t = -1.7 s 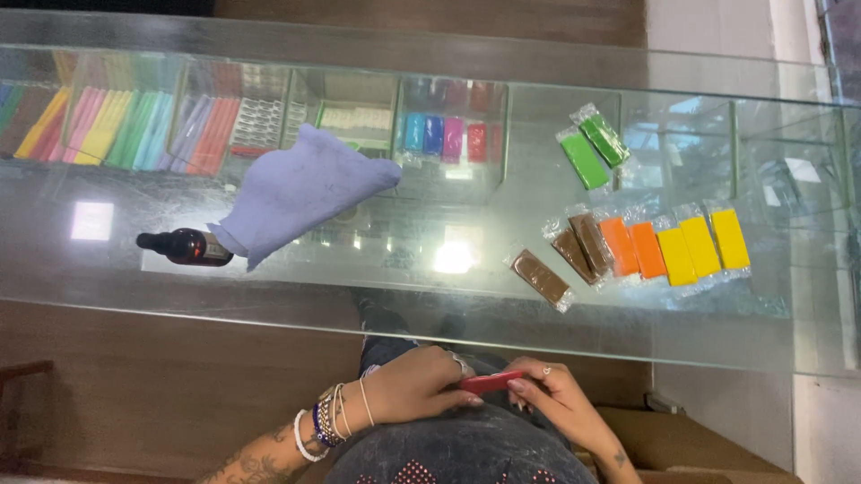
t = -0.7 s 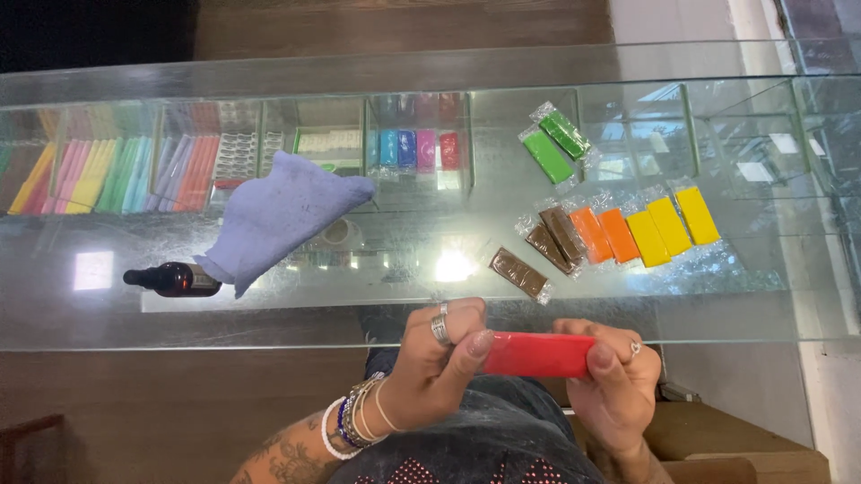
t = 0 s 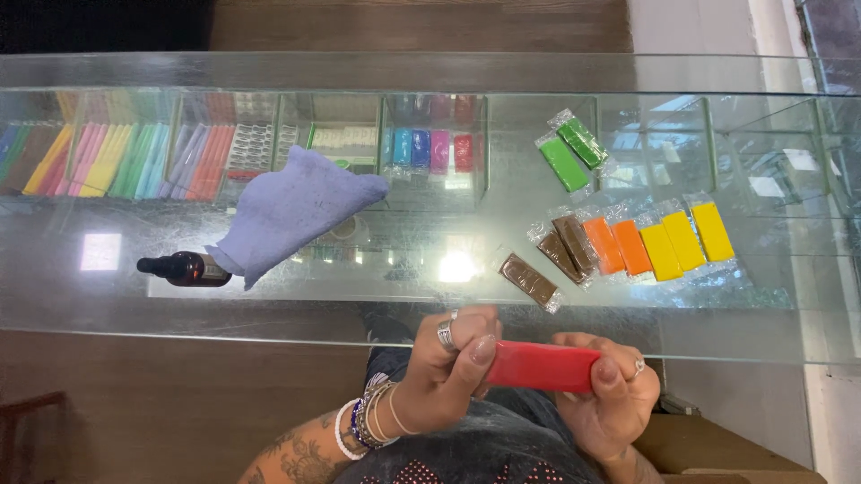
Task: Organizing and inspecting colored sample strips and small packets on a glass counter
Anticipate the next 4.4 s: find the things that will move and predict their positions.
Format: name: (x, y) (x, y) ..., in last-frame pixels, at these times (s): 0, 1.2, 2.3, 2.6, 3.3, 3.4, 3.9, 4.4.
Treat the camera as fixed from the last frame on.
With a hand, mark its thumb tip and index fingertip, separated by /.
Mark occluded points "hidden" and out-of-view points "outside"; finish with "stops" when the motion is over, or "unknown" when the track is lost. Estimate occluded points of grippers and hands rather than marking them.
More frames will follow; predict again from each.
red packet: (542, 367) (530, 352) (461, 146) stops
left hand: (488, 336)/(476, 375) (492, 349)/(514, 333) (458, 169)/(448, 150) (452, 198)/(447, 163) (457, 182)/(437, 139) (456, 182)/(446, 140) (442, 196)/(447, 142) (393, 397)/(408, 379)
right hand: (602, 360)/(589, 392) (540, 370)/(546, 342) (590, 321)/(585, 327) (604, 322)/(600, 329) (597, 301)/(594, 310) (596, 301)/(594, 310) (594, 298)/(608, 287) (565, 281)/(580, 225)

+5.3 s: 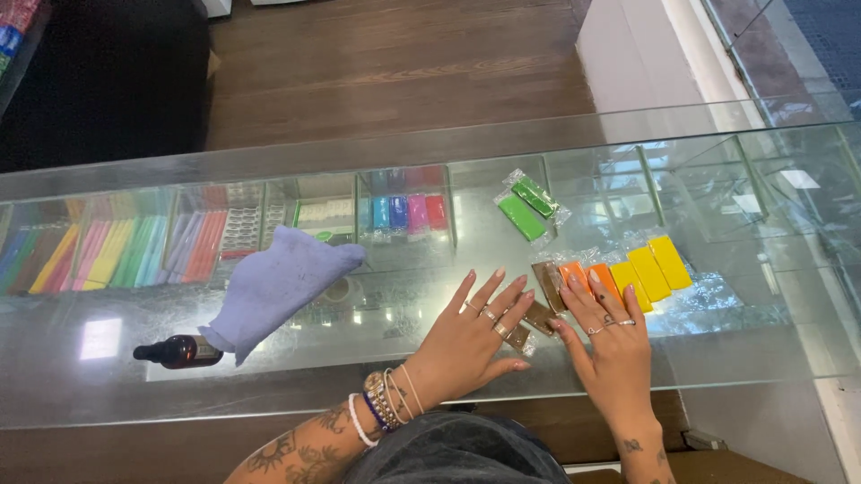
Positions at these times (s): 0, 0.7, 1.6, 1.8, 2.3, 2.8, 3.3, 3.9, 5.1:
orange packet: (573, 280) (562, 283) (468, 345) (466, 353) (470, 369) (426, 364) (398, 341) (549, 308) (485, 335)
brown packet: (513, 335) (474, 355) hidden hidden hidden hidden hidden hidden hidden
brown packet: (538, 317) (473, 328) hidden hidden hidden (449, 324) hidden hidden hidden
left hand: (528, 369)/(531, 294) (455, 365)/(456, 308) (470, 332)/(490, 323) (454, 323)/(476, 318) (432, 321)/(472, 303) (441, 345)/(468, 347) (414, 336)/(434, 328) (547, 303)/(547, 299) (501, 332)/(502, 302)
right hand: (560, 325)/(559, 290) (560, 298)/(577, 281) (486, 370)/(483, 368) (478, 382)/(491, 406) (501, 391)/(494, 413) (472, 397)/(473, 421) (471, 376)/(460, 382) (570, 354)/(552, 356) (551, 347)/(510, 416)

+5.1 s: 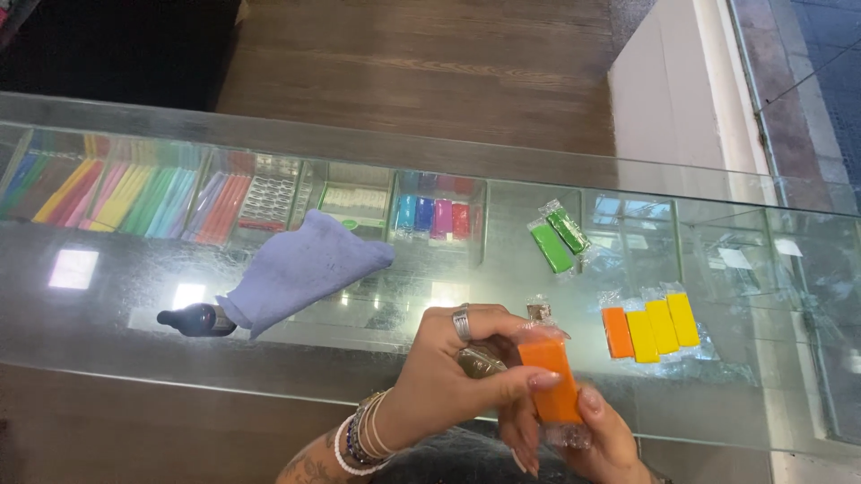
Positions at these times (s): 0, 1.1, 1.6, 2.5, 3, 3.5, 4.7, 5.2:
orange packet: (550, 380) (529, 360) (530, 366) (532, 368) (539, 362) (537, 359) (545, 358) (543, 384)
left hand: (547, 372)/(550, 342) (535, 370)/(525, 350) (531, 372)/(527, 359) (541, 361)/(537, 353) (541, 356)/(541, 346) (542, 369)/(533, 346) (533, 362)/(535, 343) (537, 383)/(537, 367)
right hand: (584, 391)/(526, 446) (539, 378)/(535, 361) (539, 384)/(531, 365) (515, 377)/(523, 364) (524, 370)/(534, 348) (533, 373)/(536, 350) (557, 373)/(563, 353) (557, 389)/(554, 367)

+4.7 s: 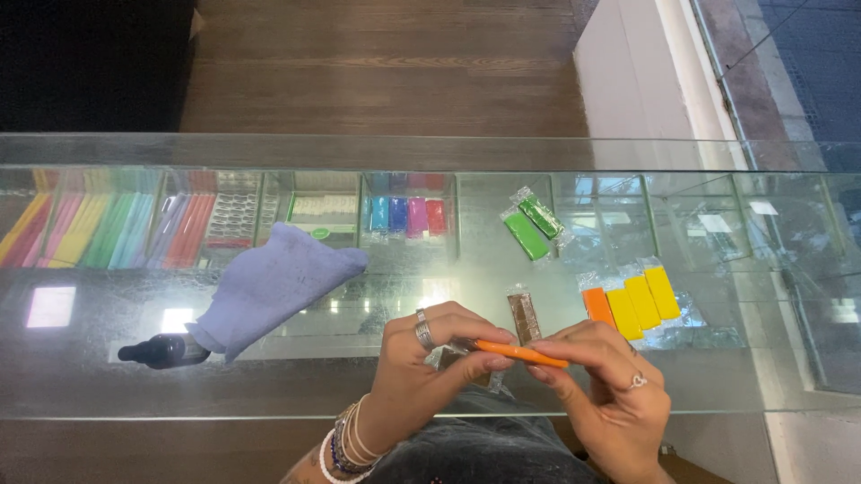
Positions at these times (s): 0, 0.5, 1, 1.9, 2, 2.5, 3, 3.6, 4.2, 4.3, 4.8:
orange packet: (521, 354) (519, 382) (528, 385) (518, 358) (518, 359) (514, 356) (427, 321) (433, 326) (484, 331) (488, 334) (465, 357)
orange packet: (599, 309) (599, 309) (599, 309) (599, 309) (599, 309) (599, 309) (598, 313) (594, 309) (534, 356) (532, 359) hidden
left hand: (507, 360)/(509, 340) (510, 383)/(509, 366) (513, 392)/(506, 368) (514, 371)/(513, 347) (514, 368)/(513, 346) (511, 369)/(507, 345) (424, 305)/(429, 290) (436, 310)/(464, 313) (490, 323)/(513, 325) (498, 329)/(519, 331) (467, 324)/(511, 330)
right hand: (536, 366)/(539, 345) (535, 385)/(529, 362) (537, 397)/(547, 368) (527, 369)/(523, 349) (528, 371)/(525, 348) (501, 371)/(505, 361) (573, 328)/(603, 293) (587, 313)/(586, 298) (539, 345)/(539, 345) (534, 347)/(539, 345) (506, 354)/(518, 321)

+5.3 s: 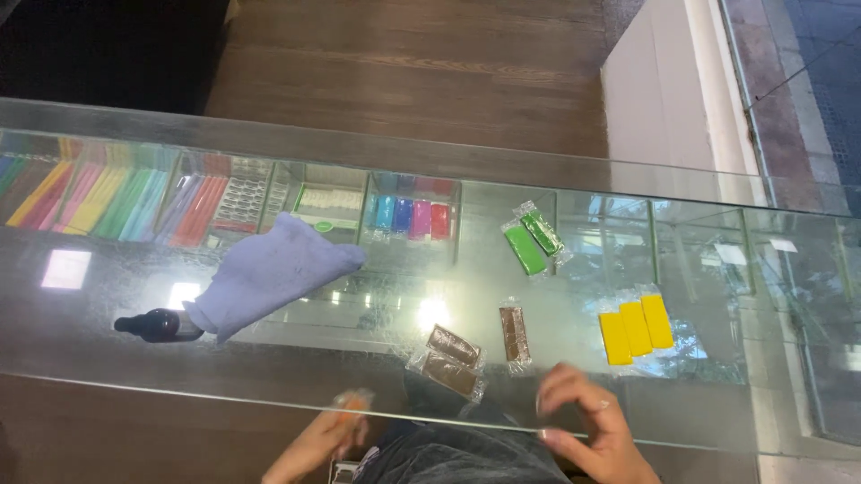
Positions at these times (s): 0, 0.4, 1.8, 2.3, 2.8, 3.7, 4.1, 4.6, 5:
orange packet: (354, 402) hidden (469, 222) stops
brown packet: (455, 346) (455, 346) (455, 346) (455, 346) (455, 346) (458, 349) (466, 335) stops
brown packet: (514, 333) (514, 333) (514, 333) (514, 333) (514, 333) (545, 326) (526, 328) (499, 359) (513, 361)
light green packet: (525, 250) (525, 250) (525, 250) (525, 250) (586, 242) (593, 246) stops
dark green packet: (541, 233) (541, 233) (541, 233) (541, 233) (606, 231) (613, 232) stops
left hand: (373, 411)/(378, 403) (532, 386)/(540, 379) (383, 340)/(408, 333) (278, 256)/(328, 266) (411, 428)/(427, 419) (457, 360)/(445, 338) (479, 349)/(479, 313) (494, 357)/(489, 347) (497, 357)/(489, 352)
right hand: (543, 430)/(552, 416) (522, 375)/(520, 355) (497, 415)/(490, 382) (584, 331)/(617, 283) (555, 286)/(564, 245) (539, 339)/(556, 331) (519, 337)/(522, 346) (489, 369)/(500, 381) (506, 375)/(524, 392)

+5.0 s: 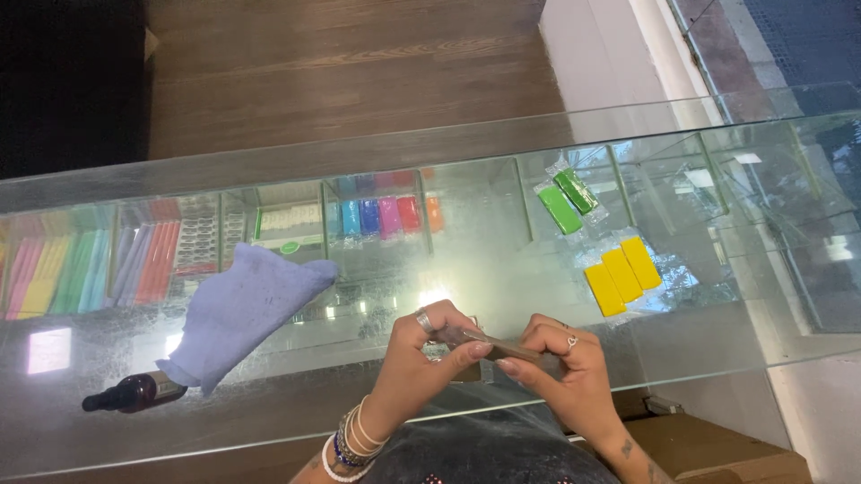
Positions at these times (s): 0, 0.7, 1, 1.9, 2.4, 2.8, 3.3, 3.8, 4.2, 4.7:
brown packet: (500, 347) (491, 385) (482, 385) (479, 373) (490, 377) (485, 368) (496, 366) (446, 340) (402, 326) (399, 324)
yellow packet: (604, 290) (604, 290) (604, 290) (604, 290) (604, 290) (604, 290) (604, 290) (602, 287) (525, 325) (502, 316)
yellow packet: (622, 276) (622, 276) (622, 276) (622, 276) (622, 276) (622, 276) (622, 276) (619, 273) (525, 300) (507, 293)
yellow packet: (640, 262) (640, 262) (640, 262) (640, 262) (640, 262) (640, 262) (640, 262) (635, 259) (533, 276) (515, 270)
left hand: (487, 345)/(479, 341) (491, 406)/(454, 408) (490, 402)/(445, 409) (486, 388)/(452, 412) (468, 368)/(471, 427) (473, 373)/(458, 430) (478, 356)/(452, 393) (433, 335)/(445, 330) (389, 323)/(392, 317) (409, 341)/(406, 318)
right hand: (501, 360)/(522, 372) (489, 391)/(537, 399) (490, 379)/(527, 397) (494, 371)/(516, 396) (498, 377)/(502, 405) (509, 369)/(547, 396) (520, 368)/(554, 400) (584, 294)/(631, 246) (513, 335)/(535, 269) (513, 296)/(535, 268)

